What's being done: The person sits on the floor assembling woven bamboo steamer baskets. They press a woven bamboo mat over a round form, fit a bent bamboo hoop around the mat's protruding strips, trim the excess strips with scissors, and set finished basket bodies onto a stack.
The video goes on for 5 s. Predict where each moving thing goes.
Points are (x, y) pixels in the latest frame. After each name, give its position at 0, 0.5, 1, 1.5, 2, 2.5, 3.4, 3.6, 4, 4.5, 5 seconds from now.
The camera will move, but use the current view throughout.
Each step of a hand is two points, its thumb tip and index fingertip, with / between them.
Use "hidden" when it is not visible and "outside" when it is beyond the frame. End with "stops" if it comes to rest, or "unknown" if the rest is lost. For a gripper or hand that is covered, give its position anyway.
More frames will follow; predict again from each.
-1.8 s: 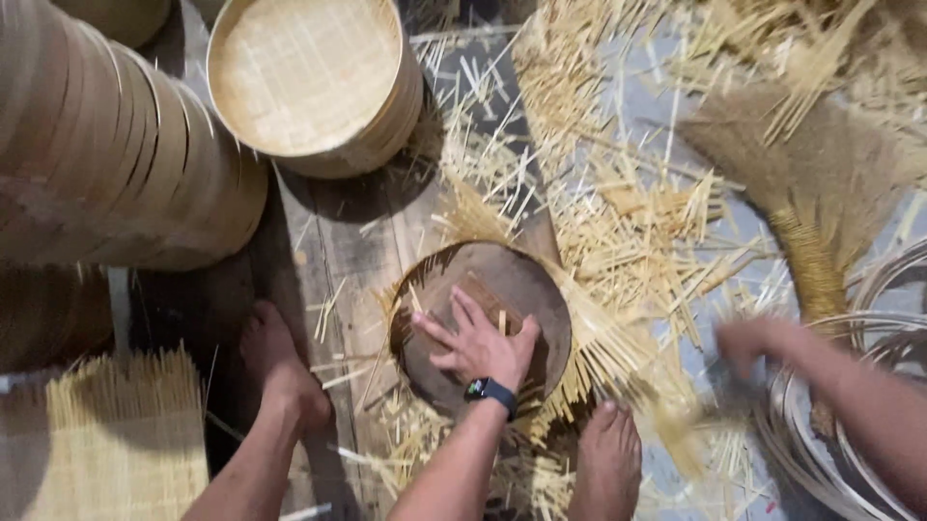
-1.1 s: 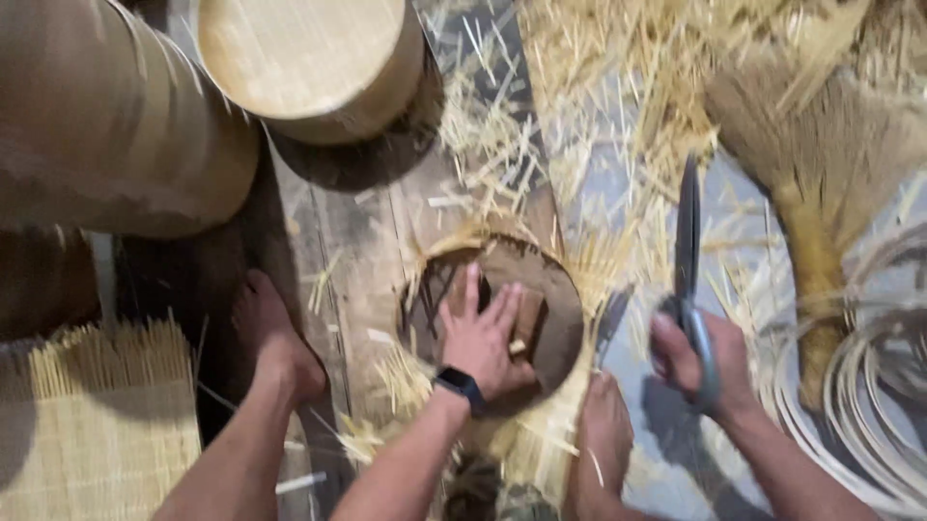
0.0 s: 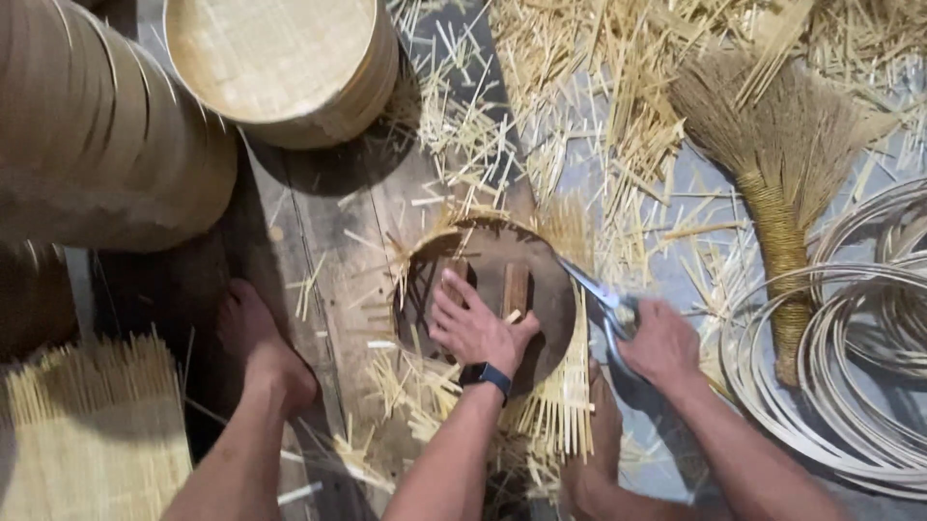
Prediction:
grey-handled scissors: (616, 307) (583, 251) (595, 258) (582, 258) (563, 259) (587, 268) (567, 249) (575, 254) (575, 256) stops
round dark wooden form with two handles: (488, 310) (490, 314) (482, 325) (482, 335) (481, 338) (475, 340) (471, 333) (468, 329) (471, 329) (477, 337) (474, 337)
round woven bamboo basket: (488, 313) (489, 317) (481, 328) (482, 338) (480, 341) (474, 343) (471, 335) (468, 332) (471, 331) (477, 340) (474, 340)
left hand: (531, 318)/(443, 274) (526, 333)/(449, 266) (500, 363)/(469, 264) (521, 318)/(486, 273) (529, 335)/(516, 298) (517, 312)/(433, 302) (522, 348)/(461, 282) (508, 360)/(474, 283) (501, 383)/(497, 293) (485, 312)/(447, 284) (499, 311)/(476, 288)
right hand: (596, 324)/(629, 312) (602, 272)/(609, 248) (589, 281)/(607, 268) (579, 274)/(598, 258) (561, 287)/(579, 265) (579, 298)/(595, 271) (566, 278)/(578, 258) (576, 278)/(588, 261) (583, 279)/(588, 263) (584, 276)/(590, 252) (585, 271)/(591, 259)

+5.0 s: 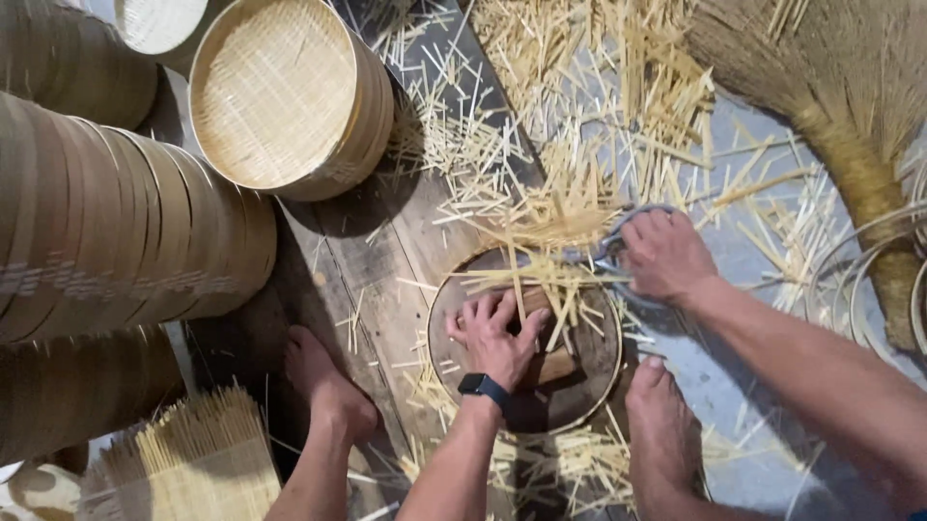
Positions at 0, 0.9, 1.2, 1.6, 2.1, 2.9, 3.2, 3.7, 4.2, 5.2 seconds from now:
grey-handled scissors: (605, 256) (577, 248) (592, 256) (725, 236) (713, 171) (698, 248) stops
round dark wooden form with two handles: (524, 340) (528, 340) (527, 342) (527, 359) (527, 359) (533, 366) (535, 367) (535, 360) (541, 332) (501, 295)
round woven bamboo basket: (524, 343) (528, 343) (527, 345) (527, 360) (527, 360) (533, 368) (535, 369) (534, 362) (541, 335) (479, 303)
left hand: (543, 313)/(517, 292) (579, 352)/(560, 320) (577, 360)/(558, 328) (594, 336)/(579, 276) (529, 250)/(520, 232) (565, 277)/(533, 266) (512, 273)/(500, 272) (452, 317)/(446, 319) (463, 364)/(461, 369) (459, 371)/(448, 358)
right hand: (640, 254)/(645, 240) (622, 241)/(628, 238) (651, 188)/(654, 191) (739, 244)/(751, 253) (704, 200)/(716, 210) (624, 339)/(629, 337) (621, 347)/(630, 340) (620, 347)/(638, 341) (627, 316)/(635, 318) (489, 321)/(519, 274)

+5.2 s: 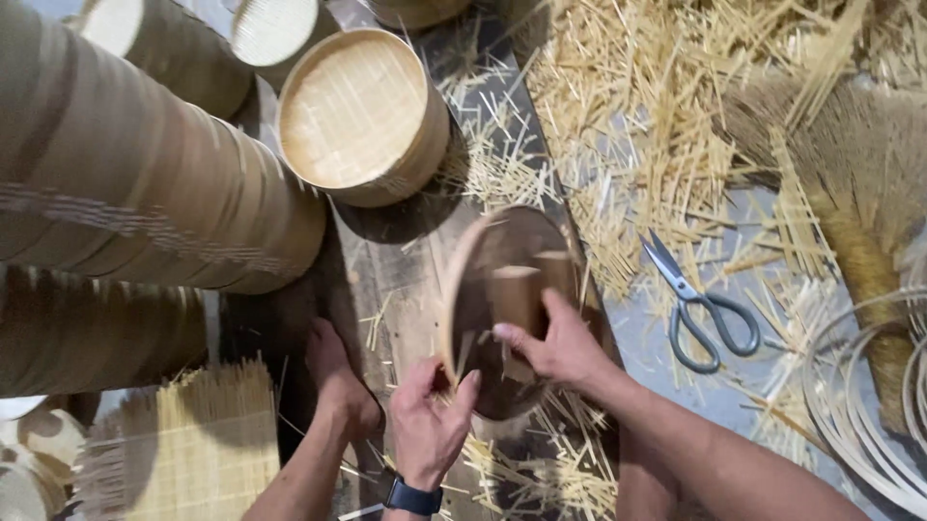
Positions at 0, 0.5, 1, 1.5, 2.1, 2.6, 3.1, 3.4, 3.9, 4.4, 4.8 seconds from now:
round dark wooden form with two handles: (517, 311) (568, 301) (587, 357) (544, 337) (485, 310) stops
round woven bamboo basket: (500, 311) (553, 280) (446, 291) (519, 339) (521, 304) (345, 100) (347, 107) (351, 113) (334, 106) stops
square woven bamboo mat: (185, 456) (185, 456) (185, 456) (185, 456) (185, 456) (185, 456) (185, 456) (185, 456) (190, 482) (154, 465) (242, 468)
left hand: (470, 372)/(460, 363) (491, 313)/(500, 284) (341, 264)/(356, 283) (438, 280)/(435, 271) (524, 416)/(556, 383) (392, 183)/(400, 144) (389, 186)/(397, 150) (387, 198)/(400, 149) (291, 384)/(278, 342) (298, 476)/(275, 442) (312, 467)/(284, 438)
right hand: (504, 331)/(534, 298) (575, 336)/(572, 315) (640, 408)/(627, 390) (631, 409)/(624, 392) (632, 406)/(627, 392) (642, 422)/(633, 412) (649, 437)/(641, 423) (665, 421)/(651, 422) (633, 387)/(624, 375) (619, 381)/(610, 371) (617, 382)/(610, 370)

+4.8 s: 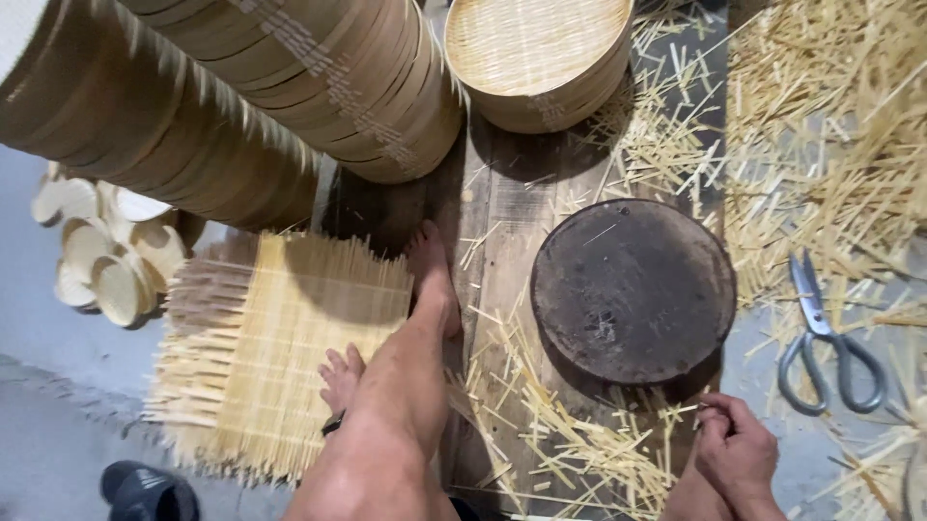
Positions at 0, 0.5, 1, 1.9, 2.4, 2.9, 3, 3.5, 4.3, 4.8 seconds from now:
square woven bamboo mat: (290, 355) (228, 354) (283, 356) (253, 233) (659, 306) (658, 311) (663, 309) (672, 313) stops
left hand: (360, 379)/(340, 342) (201, 363)/(203, 367) (391, 384)/(336, 355) (449, 366)/(447, 318) (608, 424)/(638, 394) (598, 388)/(633, 373) (590, 390)/(633, 377) (561, 312)/(519, 263) (556, 303)/(539, 287) (502, 168)/(490, 169)
right hand: (715, 410)/(708, 396) (716, 410)/(707, 392) (721, 415)/(710, 397) (720, 381)/(714, 371) (814, 325)/(790, 310) (779, 336)/(779, 336) (782, 340)/(782, 340) (773, 346)/(784, 341) (780, 343)/(785, 335) (787, 339)/(789, 340)

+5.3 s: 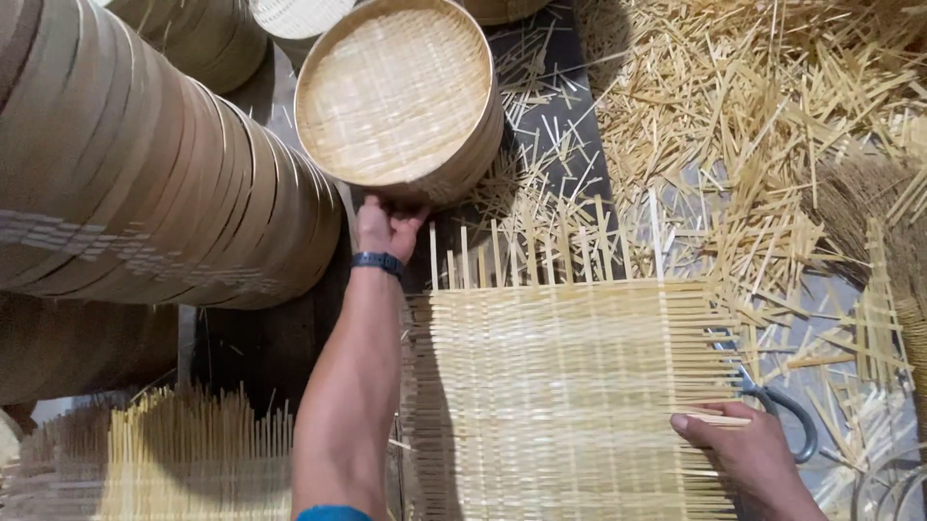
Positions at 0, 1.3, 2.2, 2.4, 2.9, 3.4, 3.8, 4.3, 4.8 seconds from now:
square woven bamboo mat: (568, 405) (556, 391) (540, 389) (539, 382) (560, 385) stops
thin bamboo hoop: hidden hidden hidden outside outside outside outside (692, 403) (560, 358)
left hand: (374, 192)/(389, 177) (534, 471)/(578, 448) (525, 511)/(568, 439) outside/(577, 441) (565, 476)/(564, 408) (645, 515)/(635, 438) outside (461, 368)/(500, 373) (420, 365)/(437, 348)
right hand: (677, 420)/(682, 416) (670, 413)/(678, 399) outside outside outside outside unknown

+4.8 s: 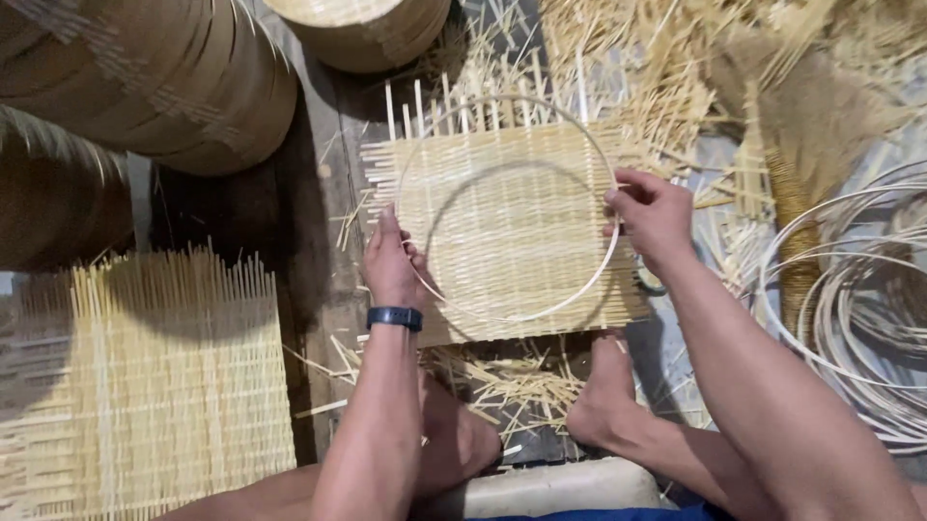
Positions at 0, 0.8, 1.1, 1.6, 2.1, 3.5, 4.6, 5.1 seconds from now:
square woven bamboo mat: (504, 232) (504, 232) (504, 232) (503, 240) (525, 228) (511, 256) (474, 251) (493, 226)
thin bamboo hoop: (505, 208) (504, 238) (505, 242) (505, 244) (530, 241) (510, 265) (474, 254) (492, 231)
left hand: (379, 214)/(393, 206) (411, 255)/(404, 250) (413, 249)/(404, 245) (413, 263)/(404, 253) (492, 153)/(488, 156) (492, 157)/(484, 177) (382, 193)/(383, 196) (393, 218)/(388, 235)
right hand: (610, 194)/(611, 176) (590, 222)/(600, 212) (593, 225)/(601, 217) (597, 224)/(601, 223) (479, 340)/(478, 282) (562, 182)/(562, 211) (530, 154)/(534, 135) (642, 244)/(645, 236)

